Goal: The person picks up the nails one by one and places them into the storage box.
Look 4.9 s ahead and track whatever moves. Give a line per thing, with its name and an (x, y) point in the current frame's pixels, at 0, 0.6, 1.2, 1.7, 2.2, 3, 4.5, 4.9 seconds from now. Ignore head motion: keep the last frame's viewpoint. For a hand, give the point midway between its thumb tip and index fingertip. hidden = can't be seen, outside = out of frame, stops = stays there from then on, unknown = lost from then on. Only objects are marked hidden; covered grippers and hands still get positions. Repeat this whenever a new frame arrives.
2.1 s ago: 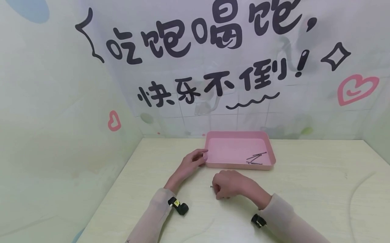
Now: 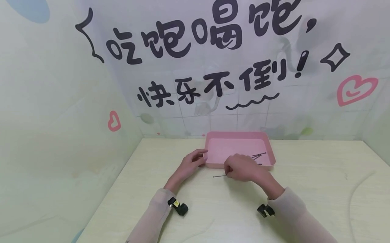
thin dark metal nail: (220, 176) (230, 161) (235, 159) (236, 159) (237, 160) (238, 159) (242, 160) (244, 161)
right hand: (223, 175) (233, 162) (238, 159) (239, 159) stops

